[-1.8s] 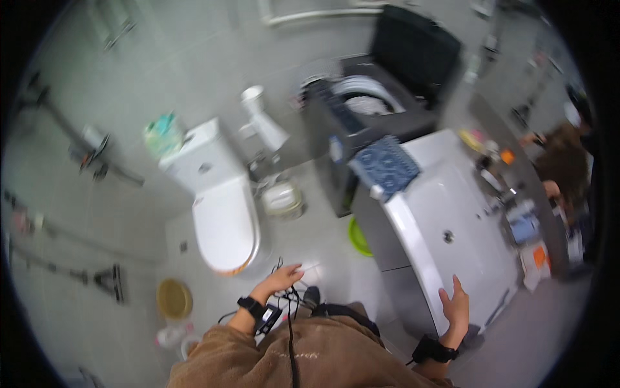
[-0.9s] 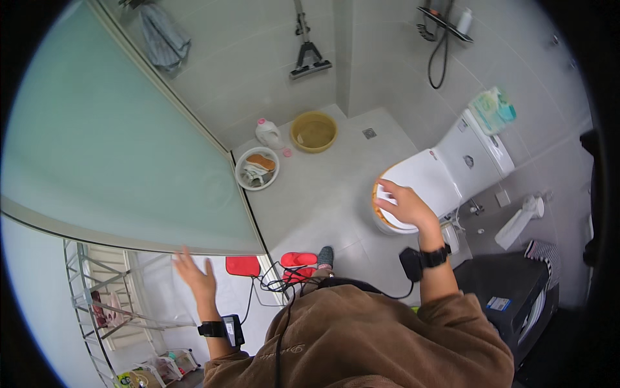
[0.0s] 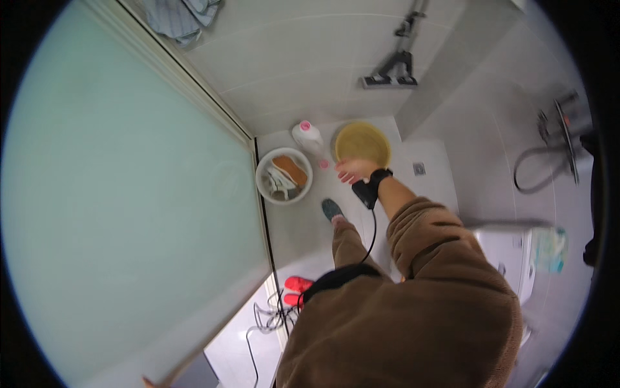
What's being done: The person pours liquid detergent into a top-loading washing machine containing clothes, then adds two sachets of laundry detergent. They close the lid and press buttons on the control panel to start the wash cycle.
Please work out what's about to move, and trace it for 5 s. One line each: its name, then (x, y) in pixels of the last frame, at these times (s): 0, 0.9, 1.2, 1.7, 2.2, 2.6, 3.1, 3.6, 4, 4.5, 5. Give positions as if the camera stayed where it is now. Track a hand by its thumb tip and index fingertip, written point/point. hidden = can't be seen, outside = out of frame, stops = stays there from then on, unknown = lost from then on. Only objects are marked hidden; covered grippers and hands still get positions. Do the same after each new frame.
white detergent bottle with pink spout: (309, 140) (310, 140) (313, 139) (307, 155) (262, 256) (265, 356) outside outside outside outside outside
frosted glass door: (131, 209) (161, 234) (157, 243) (134, 288) (155, 205) (155, 205) hidden hidden hidden hidden hidden
left hand: (140, 379)/outside (126, 359)/(117, 368) outside (195, 387)/outside outside outside (458, 375)/(458, 371) (468, 384)/(470, 378) outside outside outside
right hand: (333, 166)/(335, 170) (320, 154)/(322, 147) (326, 149)/(327, 143) (327, 158)/(317, 148) (280, 241)/(262, 240) (269, 352)/(259, 353) outside outside outside outside outside

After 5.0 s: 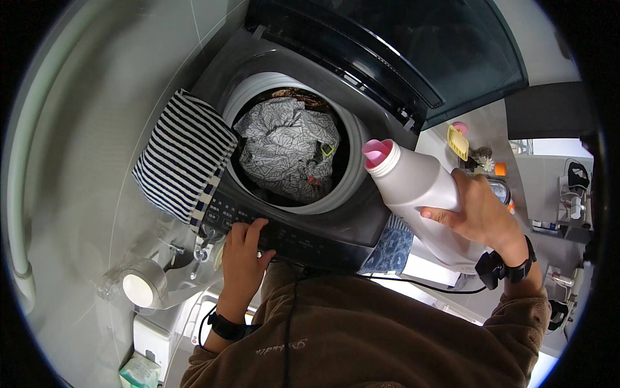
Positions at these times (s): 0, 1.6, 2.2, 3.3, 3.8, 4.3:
white detergent bottle with pink spout: (424, 202) (422, 177) (423, 174) (430, 182) (478, 213) (463, 308)
left hand: (270, 254)/(265, 222) (272, 256)/(266, 223) (271, 255)/(266, 224) (271, 255)/(267, 222) (270, 252)/(265, 220) (262, 306)/(258, 291)
right hand: (424, 218)/(451, 188) (429, 198)/(458, 170) (428, 195)/(458, 168) (445, 191)/(459, 161) (527, 247)/(517, 224) (502, 346)/(504, 292)

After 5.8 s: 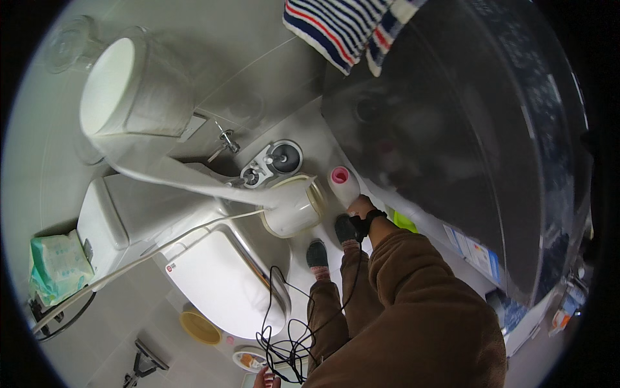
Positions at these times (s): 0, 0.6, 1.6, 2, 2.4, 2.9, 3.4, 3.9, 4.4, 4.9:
white detergent bottle with pink spout: (344, 186) (330, 150) stops
gray vanity cabinet door: hidden hidden (457, 281) (453, 322) (437, 367) (434, 329) (413, 286) (419, 282) (421, 289) (425, 301)
left hand: (278, 378)/(267, 367) (285, 373)/(273, 362) (302, 370)/(305, 356) (384, 377)/(394, 363) (377, 357)/(396, 343) (353, 341)/(379, 334) (323, 332)/(340, 328) (328, 336)/(343, 328) (329, 342)/(354, 333) (334, 343)/(368, 335)
right hand: (347, 212)/(349, 208) (340, 181)/(347, 179) (468, 337)/(487, 331) (430, 366)/(441, 358) (396, 358)/(404, 346) (456, 272)/(461, 266) (488, 222)/(495, 220) (481, 216)/(484, 212) (488, 208)/(491, 206) (484, 210)/(486, 205)

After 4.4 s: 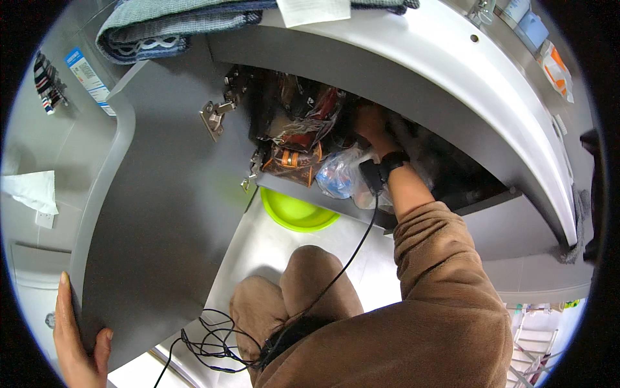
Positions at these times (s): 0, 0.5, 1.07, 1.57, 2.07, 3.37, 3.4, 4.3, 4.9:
gray vanity cabinet door: (163, 209) (154, 212) (149, 224) (129, 234) hidden hidden hidden hidden hidden
purple floral detergent sachet: hidden hidden hidden (375, 219) hidden hidden hidden hidden outside
left hand: (95, 337)/(59, 278) (99, 339)/(63, 274) (101, 337)/(66, 271) (127, 333)/(97, 278) unknown
right hand: (360, 113)/(363, 108) (357, 118)/(357, 113) (371, 103)/(377, 98) (403, 208)/(401, 211) unknown

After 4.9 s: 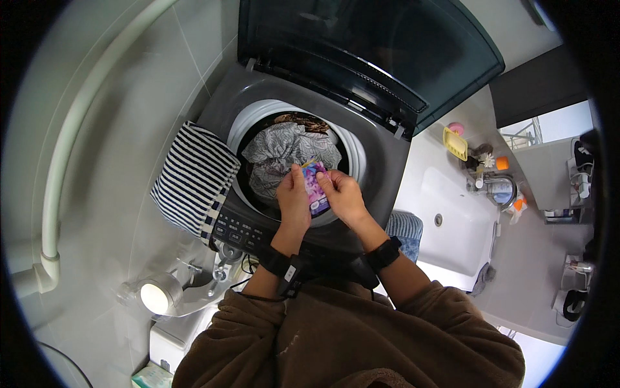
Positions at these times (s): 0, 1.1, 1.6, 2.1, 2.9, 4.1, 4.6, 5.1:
left hand: (295, 165)/(311, 171) (299, 172)/(316, 183) (294, 169)/(315, 181) (300, 176)/(310, 188) (299, 177)/(311, 196) (304, 180)/(310, 206) (299, 182)/(307, 193) (303, 183)/(309, 200)
right hand: (320, 174)/(322, 181) (315, 168)/(324, 177) (319, 163)/(324, 171) (303, 175)/(307, 183) (312, 163)/(310, 172) (315, 167)/(316, 175) (304, 176)/(305, 179) (311, 166)/(314, 169)

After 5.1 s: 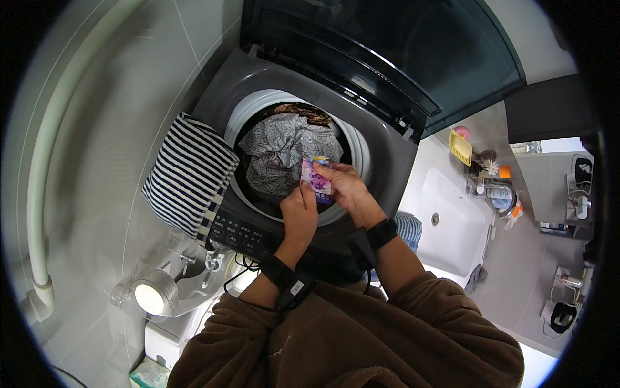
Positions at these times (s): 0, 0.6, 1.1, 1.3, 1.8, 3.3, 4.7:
purple floral detergent sachet: (317, 179) (318, 178) (316, 177) (310, 171) (307, 171) (317, 180) (333, 177)
left hand: (305, 182)/(311, 199) (309, 183)/(310, 194) (307, 182)/(308, 195) (299, 177)/(306, 194) (307, 182)/(313, 202) (308, 182)/(307, 196) (334, 189)/(333, 190)
right hand: (314, 163)/(316, 166) (305, 175)/(306, 175) (313, 166)/(312, 171) (311, 176)/(311, 182) (311, 167)/(313, 173) (316, 163)/(317, 168) (338, 187)/(345, 171)

